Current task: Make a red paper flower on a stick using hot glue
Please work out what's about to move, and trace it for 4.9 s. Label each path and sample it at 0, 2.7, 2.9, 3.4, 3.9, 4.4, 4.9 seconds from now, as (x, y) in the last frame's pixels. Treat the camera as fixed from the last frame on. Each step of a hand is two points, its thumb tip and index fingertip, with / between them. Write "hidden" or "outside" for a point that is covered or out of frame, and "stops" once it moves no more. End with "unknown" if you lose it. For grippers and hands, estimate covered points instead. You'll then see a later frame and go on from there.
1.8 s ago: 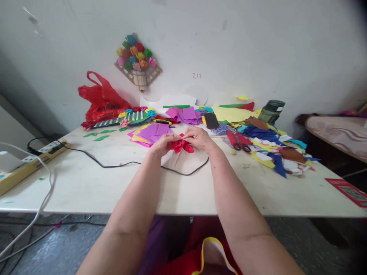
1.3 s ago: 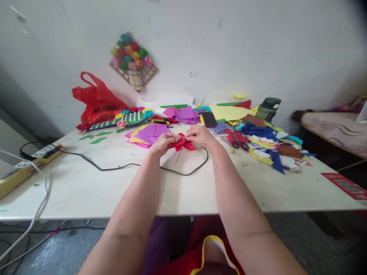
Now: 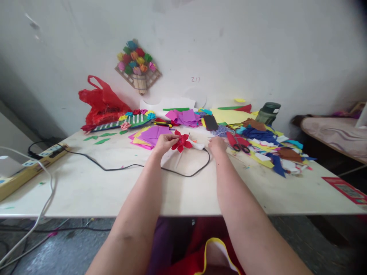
red paper flower: (182, 141) (173, 138) (173, 137) (169, 134) (165, 130) (183, 141) (181, 141)
white hot glue gun: (187, 147) (190, 132) (190, 132) (197, 123) (185, 142) (186, 150) (186, 150)
left hand: (181, 140)/(180, 138) (170, 135)/(171, 133) (170, 135)/(171, 132) unknown
right hand: (211, 144)/(209, 142) (186, 140)/(187, 137) (186, 140)/(187, 137) (192, 128)/(195, 134) (190, 145)/(189, 140) (195, 137)/(192, 135) (188, 141)/(187, 141)

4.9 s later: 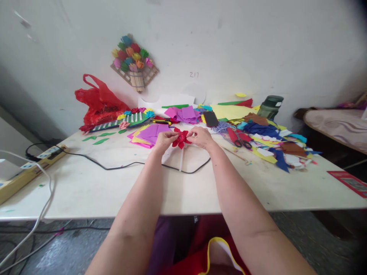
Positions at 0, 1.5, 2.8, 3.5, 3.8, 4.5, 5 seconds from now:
red paper flower: (181, 138) (185, 144) stops
left hand: (181, 136)/(180, 135) (186, 142)/(182, 140) stops

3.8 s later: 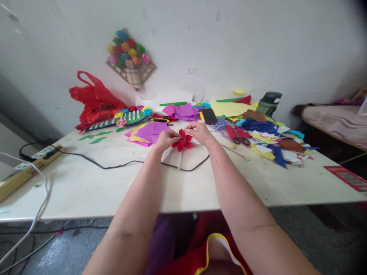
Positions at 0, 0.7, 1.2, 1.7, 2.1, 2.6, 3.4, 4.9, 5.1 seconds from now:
right hand: (185, 130)/(184, 132) (186, 136)/(183, 139) (186, 134)/(183, 138) (189, 132)/(183, 133) (190, 134)/(184, 134) (188, 133)/(187, 130) (187, 136)/(185, 127) (189, 134)/(185, 124) (189, 134)/(185, 124)

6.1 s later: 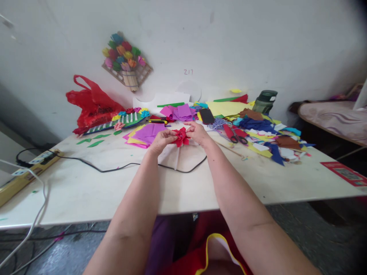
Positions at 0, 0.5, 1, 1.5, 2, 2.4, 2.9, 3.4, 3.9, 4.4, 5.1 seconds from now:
red paper flower: (181, 137) (182, 138) (182, 137) (181, 137) (180, 137) (179, 137) (177, 142) (176, 144) (175, 140) stops
left hand: (179, 138)/(177, 136) (180, 139)/(177, 136) (177, 138)/(176, 136) (179, 138)/(177, 136) (177, 137)/(176, 136) (174, 135)/(173, 135) (176, 133)/(174, 136) (174, 136)/(173, 138) (170, 134)/(170, 136) stops
right hand: (186, 135)/(181, 125) (186, 135)/(182, 124) (186, 135)/(182, 124) (186, 135)/(182, 124) (186, 134)/(181, 124) (186, 135)/(178, 126) (184, 138)/(175, 130) (183, 141)/(173, 133) (185, 131)/(178, 130) (182, 135)/(176, 133) (179, 133)/(177, 135)

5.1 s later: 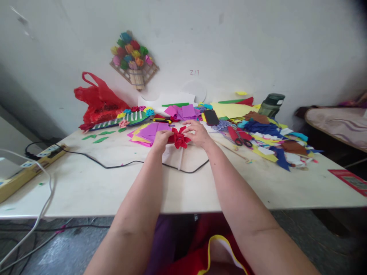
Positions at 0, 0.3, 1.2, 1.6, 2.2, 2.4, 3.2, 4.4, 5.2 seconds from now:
left hand: (175, 133)/(174, 134) (172, 133)/(173, 133) (172, 132)/(172, 133) (169, 131)/(169, 132) (168, 132)/(169, 131) (167, 132)/(167, 131) (167, 132)/(168, 131) (169, 132)/(169, 131) (170, 131)/(172, 130)
right hand: (184, 133)/(182, 135) (185, 135)/(184, 136) (185, 136)/(186, 135) (187, 126)/(191, 130) (186, 129)/(189, 133) (193, 122)/(193, 130) (186, 134)/(183, 133) (185, 133)/(183, 133) (186, 136)/(183, 136)

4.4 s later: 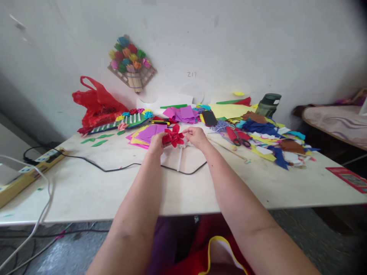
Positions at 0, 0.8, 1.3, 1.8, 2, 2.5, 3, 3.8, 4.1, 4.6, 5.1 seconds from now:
right hand: (183, 135)/(181, 135) (184, 137)/(181, 138) (184, 135)/(183, 136) (185, 132)/(186, 133) (185, 129)/(188, 130) (181, 132)/(185, 133) (194, 135)/(190, 136) (183, 134)/(182, 136) (179, 137)/(178, 137) (181, 137)/(179, 137) (183, 135)/(180, 137)

